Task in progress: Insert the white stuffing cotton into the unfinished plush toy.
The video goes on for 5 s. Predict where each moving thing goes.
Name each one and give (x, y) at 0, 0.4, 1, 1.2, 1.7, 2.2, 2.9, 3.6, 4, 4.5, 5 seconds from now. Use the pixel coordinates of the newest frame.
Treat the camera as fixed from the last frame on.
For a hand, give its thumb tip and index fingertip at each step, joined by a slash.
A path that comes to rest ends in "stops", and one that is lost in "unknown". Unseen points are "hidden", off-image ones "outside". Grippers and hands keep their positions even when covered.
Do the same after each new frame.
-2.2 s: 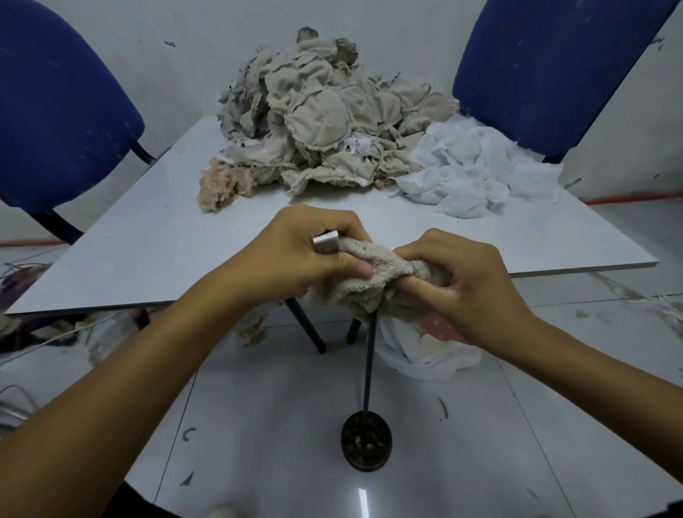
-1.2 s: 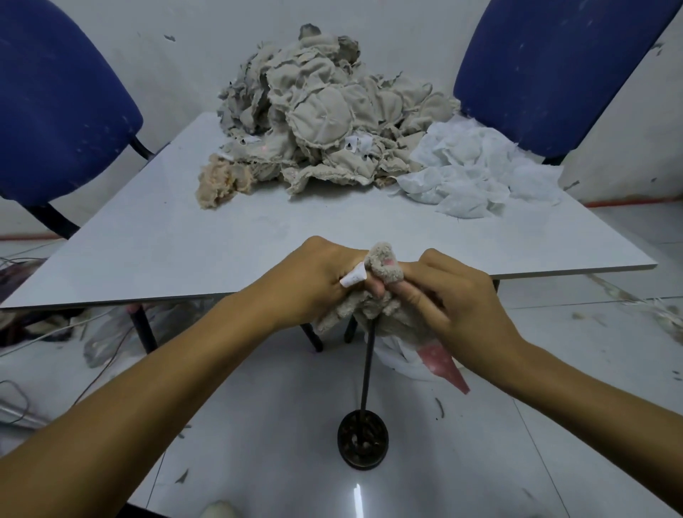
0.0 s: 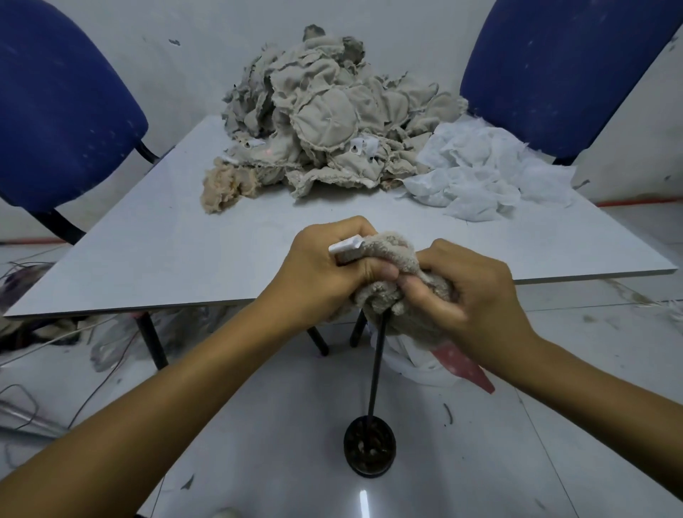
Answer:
beige plush toy with pink hat: (393, 286) (392, 309) (388, 304) (391, 302) (385, 304) (381, 308) (380, 238) (375, 238) (376, 241) (375, 261) (368, 262)
piece of white stuffing: hidden hidden hidden hidden hidden hidden (426, 186) (435, 189) (436, 190) (410, 211) (394, 224)
left hand: (393, 271)/(377, 269) (388, 302)/(368, 300) (387, 278)/(374, 273) (387, 290)/(368, 277) (397, 279)/(396, 269) (386, 295)/(390, 275) (360, 228)/(372, 227) (357, 223)/(359, 221) (367, 226)/(367, 221) (377, 225)/(383, 223) (369, 227)/(375, 218)
right hand: (403, 275)/(402, 278) (393, 301)/(401, 313) (386, 298)/(394, 307) (394, 293)/(392, 282) (392, 296)/(389, 286) (385, 303)/(386, 299) (412, 230)/(402, 219) (459, 211)/(457, 186) (431, 176)/(442, 172) (389, 220)/(391, 194) (376, 224)/(384, 227)

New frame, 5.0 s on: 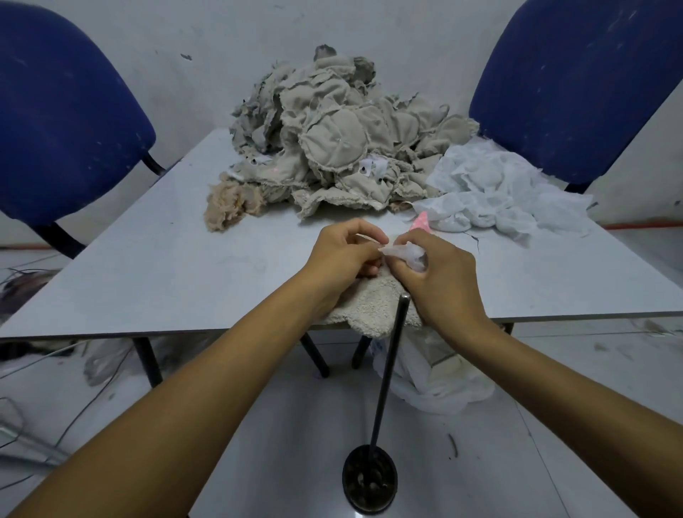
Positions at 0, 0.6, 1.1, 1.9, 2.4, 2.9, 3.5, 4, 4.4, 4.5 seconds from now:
beige plush toy with pink hat: (376, 290) (377, 290) (376, 288) (378, 288) (375, 286) (376, 286) (376, 286) (374, 286) (376, 286) (387, 281)
piece of white stuffing: (404, 253) (405, 261) (402, 262) (401, 258) (397, 259) (397, 260) (388, 264) (388, 264) (380, 263) (398, 261)
left hand: (377, 254)/(385, 246) (378, 251)/(382, 242) (378, 252)/(382, 243) (375, 247)/(379, 239) (374, 248)/(378, 241) (373, 250)/(377, 242) (371, 249)/(377, 241) (368, 249)/(374, 241) (371, 245)/(380, 235) (387, 246)/(388, 232)
right hand: (386, 252)/(394, 255) (390, 253)/(387, 258) (385, 254)/(382, 263) (389, 253)/(390, 245) (385, 255)/(382, 247) (386, 254)/(378, 249) (383, 254)/(378, 242) (381, 261)/(375, 249) (389, 254)/(372, 243) (411, 242)/(392, 223)

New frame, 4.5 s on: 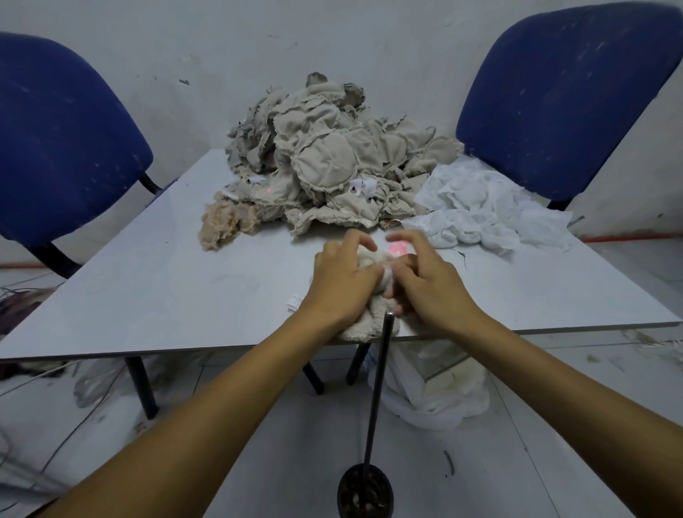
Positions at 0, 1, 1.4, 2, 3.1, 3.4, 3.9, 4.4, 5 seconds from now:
beige plush toy with pink hat: (376, 297) (390, 296) (393, 296) (401, 292) (385, 298) (385, 298) (386, 300) (385, 300) (368, 297)
piece of white stuffing: (385, 278) (383, 292) (376, 285) hidden (380, 298) hidden hidden hidden hidden
left hand: (375, 263)/(376, 250) (375, 270)/(387, 220) (392, 295)/(395, 262) (393, 280)/(408, 250) (373, 292)/(402, 259) (374, 271)/(385, 255) (386, 284)/(391, 257) (379, 293)/(400, 257) (359, 255)/(371, 225)
right hand: (398, 260)/(379, 242) (390, 275)/(398, 290) (398, 271)/(405, 271) (401, 266)/(402, 264) (395, 266)/(392, 264) (387, 276)/(385, 276) (389, 272)/(388, 271) (391, 273)/(390, 265) (375, 290)/(375, 232)

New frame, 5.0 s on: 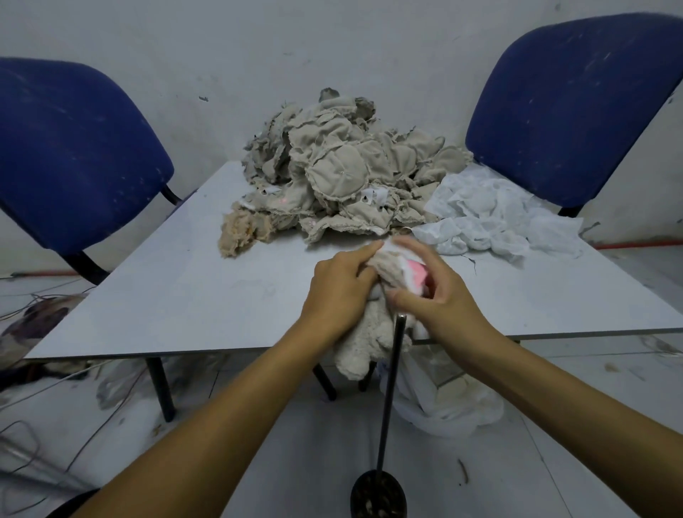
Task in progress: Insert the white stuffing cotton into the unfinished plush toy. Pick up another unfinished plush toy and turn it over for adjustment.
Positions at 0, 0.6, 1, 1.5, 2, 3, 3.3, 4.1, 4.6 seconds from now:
beige plush toy with pink hat: (380, 302) (379, 296) (386, 267) (372, 245) (403, 230) (397, 462) stops
inside-out beige plush toy shell: (349, 221) (349, 221) (349, 221) (349, 221) (349, 221) (349, 221) (349, 221) (389, 229) (387, 256)
left hand: (371, 262)/(383, 233) (366, 277)/(373, 217) (375, 261)/(367, 236) (353, 208)/(338, 200) (362, 208)/(366, 193) (341, 224)/(353, 223) (358, 255)/(362, 220) (396, 235)/(402, 227) (378, 250)/(380, 238)
right hand: (387, 294)/(387, 240) (394, 281)/(393, 215) (408, 253)/(408, 188) (411, 213)/(405, 194) (432, 213)/(419, 201) (415, 232)/(402, 229) (379, 263)/(366, 244) (389, 255)/(383, 230) (414, 243)/(412, 245)

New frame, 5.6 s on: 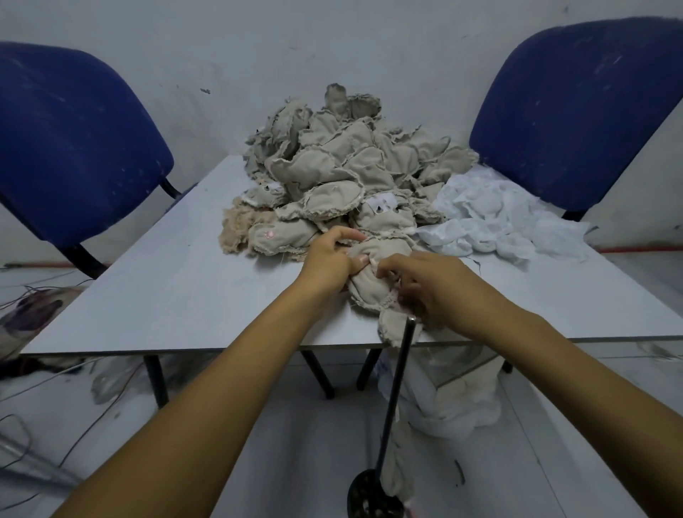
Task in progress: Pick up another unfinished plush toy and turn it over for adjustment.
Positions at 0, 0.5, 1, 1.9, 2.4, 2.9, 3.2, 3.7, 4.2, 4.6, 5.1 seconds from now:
inside-out beige plush toy shell: (382, 280) (416, 297) (407, 322) (405, 307) (417, 265) (410, 316) (411, 352) (408, 362) (420, 272) (406, 273) (395, 292)
left hand: (362, 264)/(367, 242) (413, 277)/(407, 276) (398, 275)/(395, 295) (399, 321)/(382, 315) (420, 246)/(382, 251) (422, 321)/(387, 309) (401, 360)/(389, 346) (396, 360)/(374, 357) (401, 239)/(391, 278) (406, 261)/(390, 285) (398, 277)/(388, 279)
right hand: (410, 291)/(377, 273) (420, 271)/(414, 267) (407, 307)/(416, 303) (411, 286)/(406, 310) (423, 276)/(419, 266) (409, 337)/(421, 314) (414, 358)/(422, 344) (409, 393)/(414, 369) (419, 309)/(438, 296) (398, 272)/(431, 287) (394, 274)/(394, 281)

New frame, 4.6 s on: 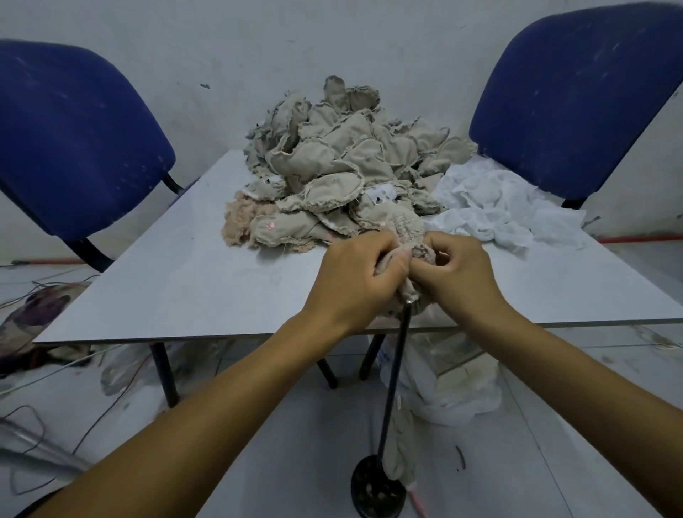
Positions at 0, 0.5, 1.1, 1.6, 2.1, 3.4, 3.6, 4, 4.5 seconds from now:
inside-out beige plush toy shell: (406, 260) (395, 279) (379, 284) (395, 291) (393, 290) (390, 284) (394, 284) (386, 280) (395, 278)
left hand: (405, 248)/(390, 271) (398, 264)/(388, 266) (385, 267)/(379, 267) (399, 277)/(396, 271) (393, 267)/(385, 275) (391, 281)/(388, 279) (407, 287)/(395, 291) (387, 281)/(384, 273) (397, 298)/(396, 288)
right hand: (398, 260)/(430, 273) (394, 262)/(395, 269) (382, 266)/(404, 285) (408, 267)/(396, 277) (396, 282)/(403, 287) (401, 275)/(414, 288) (401, 268)/(415, 285) (389, 273)/(404, 285) (396, 272)/(407, 282)

